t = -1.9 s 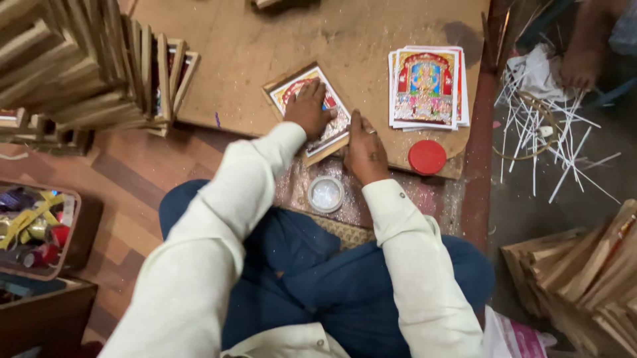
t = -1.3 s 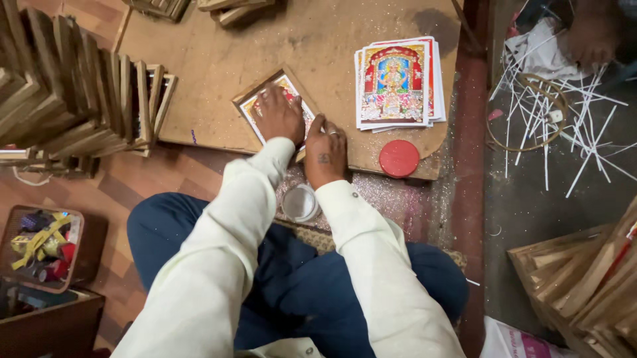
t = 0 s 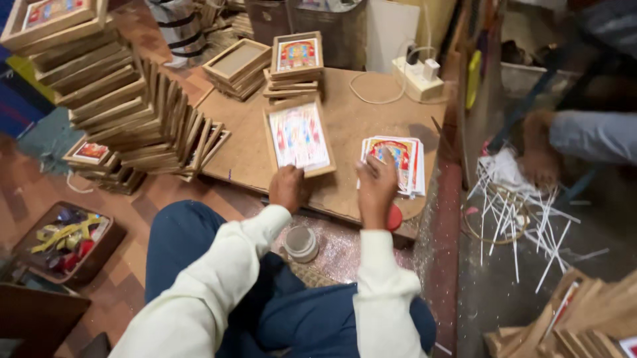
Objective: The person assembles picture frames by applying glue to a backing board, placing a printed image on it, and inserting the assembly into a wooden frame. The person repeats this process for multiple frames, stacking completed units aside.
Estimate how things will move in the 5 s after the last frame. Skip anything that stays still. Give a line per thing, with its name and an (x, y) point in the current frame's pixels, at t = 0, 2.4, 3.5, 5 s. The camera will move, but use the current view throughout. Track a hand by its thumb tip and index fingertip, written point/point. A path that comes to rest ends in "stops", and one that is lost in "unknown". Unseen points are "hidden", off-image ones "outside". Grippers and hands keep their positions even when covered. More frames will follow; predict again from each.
wooden frame with brown backing board: (237, 60) (320, 216) (339, 216) (338, 207)
colorful printed deity picture: (389, 164) (389, 164) (389, 164) (345, 168)
left hand: (301, 177)/(303, 171) (298, 191)/(298, 181) (343, 261)/(348, 215) (349, 223)/(348, 195)
right hand: (358, 164)/(384, 148) (373, 224)/(413, 200) (429, 245)/(465, 214) (426, 224)/(453, 198)

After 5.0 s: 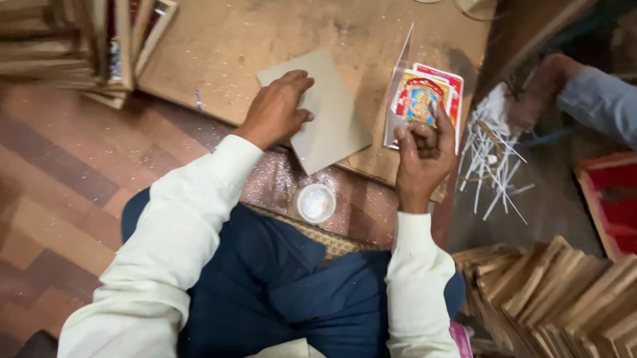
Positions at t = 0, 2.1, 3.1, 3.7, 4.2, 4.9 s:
wooden frame with brown backing board: (317, 109) (303, 120) stops
colorful printed deity picture: (400, 85) hidden (334, 114) (336, 118) (334, 113) (336, 110)
right hand: (401, 131)/(437, 106) (349, 217)/(347, 203) (345, 135)/(344, 115) (349, 87)/(352, 70) (346, 83)/(343, 65) (312, 100)/(303, 83)

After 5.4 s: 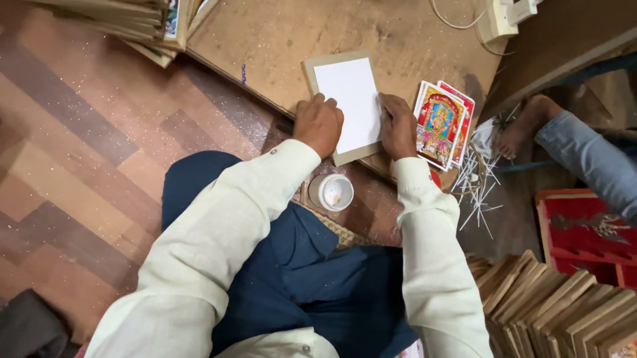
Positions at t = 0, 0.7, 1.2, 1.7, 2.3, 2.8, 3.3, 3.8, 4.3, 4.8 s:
wooden frame with brown backing board: (345, 107) (345, 107) (345, 107) (345, 107) (345, 107) (345, 107) (346, 96) (337, 92) (331, 95) (330, 98)
colorful printed deity picture: (349, 104) (349, 104) (351, 106) (347, 105) (345, 105) (345, 98) (422, 104) (430, 102) (386, 89) (362, 87)
left hand: (333, 121)/(333, 121) (330, 109)/(331, 96) (334, 119)/(335, 86) (334, 121)/(337, 85) (328, 112)/(329, 86) (328, 106)/(334, 84) (337, 140)/(333, 134) (327, 142)/(331, 143) (304, 141)/(312, 136) (305, 121)/(306, 116)
right hand: (385, 110)/(381, 96) (346, 136)/(339, 120) (357, 166)/(346, 145) (368, 158)/(360, 140) (381, 156)/(377, 138) (364, 158)/(359, 128) (439, 136)/(444, 137) (435, 144)/(433, 131) (398, 129)/(394, 129) (384, 125)/(381, 129)

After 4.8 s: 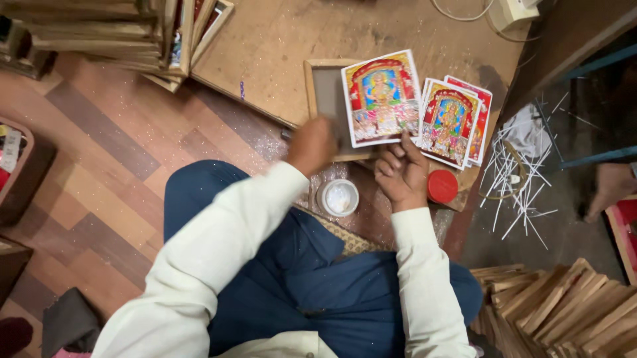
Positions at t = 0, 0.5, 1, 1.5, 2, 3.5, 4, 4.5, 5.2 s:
wooden frame with brown backing board: (340, 109) (340, 109) (340, 109) (340, 109) (340, 109) (340, 111) (344, 120) stops
colorful printed deity picture: (381, 98) (350, 114) (349, 113) (349, 115) (347, 114) (340, 110) (344, 120) (346, 123) (347, 125)
left hand: (328, 136)/(328, 132) (307, 71)/(302, 59) (307, 71)/(302, 59) (313, 79)/(309, 66) (327, 136)/(340, 119) (292, 74)/(284, 62) (288, 102)/(285, 94) (337, 147)/(337, 118) (349, 161)/(356, 103)
right hand: (407, 134)/(404, 138) (373, 148)/(374, 155) (375, 147)/(375, 152) (374, 149)/(371, 151) (371, 148)/(369, 154) (378, 157)/(413, 139) (389, 157)/(415, 140) (362, 165)/(389, 133) (359, 162)/(382, 114)

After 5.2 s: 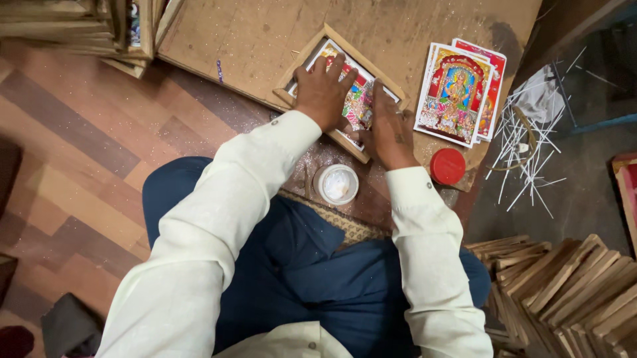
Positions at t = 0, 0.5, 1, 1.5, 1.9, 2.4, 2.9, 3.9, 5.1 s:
wooden frame with brown backing board: (340, 93) (339, 94) (339, 92) (341, 89) (344, 86) (341, 88) (343, 88) (346, 84) (323, 69)
colorful printed deity picture: (342, 94) (341, 95) (341, 93) (344, 90) (347, 87) (342, 89) (345, 89) (348, 86) (323, 73)
left hand: (346, 134)/(352, 69) (342, 128)/(336, 50) (352, 99)/(325, 42) (350, 93)/(326, 33) (351, 94)/(333, 45) (365, 115)/(369, 75) (339, 113)/(360, 57) (348, 56)/(353, 45) (344, 69)/(313, 28)
right hand: (358, 135)/(381, 80) (352, 137)/(391, 79) (352, 134)/(394, 78) (351, 133)/(401, 81) (354, 130)/(410, 77) (356, 133)/(409, 83) (352, 121)/(378, 61) (352, 144)/(392, 90) (329, 129)/(364, 90)

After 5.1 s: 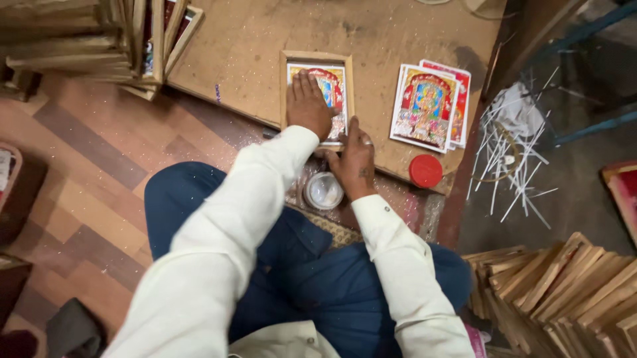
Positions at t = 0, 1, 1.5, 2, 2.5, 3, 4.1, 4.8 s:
wooden frame with brown backing board: (317, 100) (333, 108) (331, 107) (325, 110) (314, 109) (311, 105) stops
colorful printed deity picture: (317, 103) (333, 111) (331, 109) (325, 113) (313, 110) (311, 105) stops
left hand: (336, 100)/(308, 66) (313, 103)/(316, 83) (305, 128)/(309, 89) (348, 104)/(323, 72) (340, 106)/(338, 85) (333, 104)/(330, 82) (330, 107)/(314, 79) (339, 108)/(325, 78)
right hand: (326, 152)/(355, 117) (307, 155)/(350, 92) (347, 151)/(384, 89) (342, 153)/(361, 94) (323, 148)/(344, 93) (324, 143)/(347, 82) (320, 134)/(344, 83) (327, 130)/(346, 81)

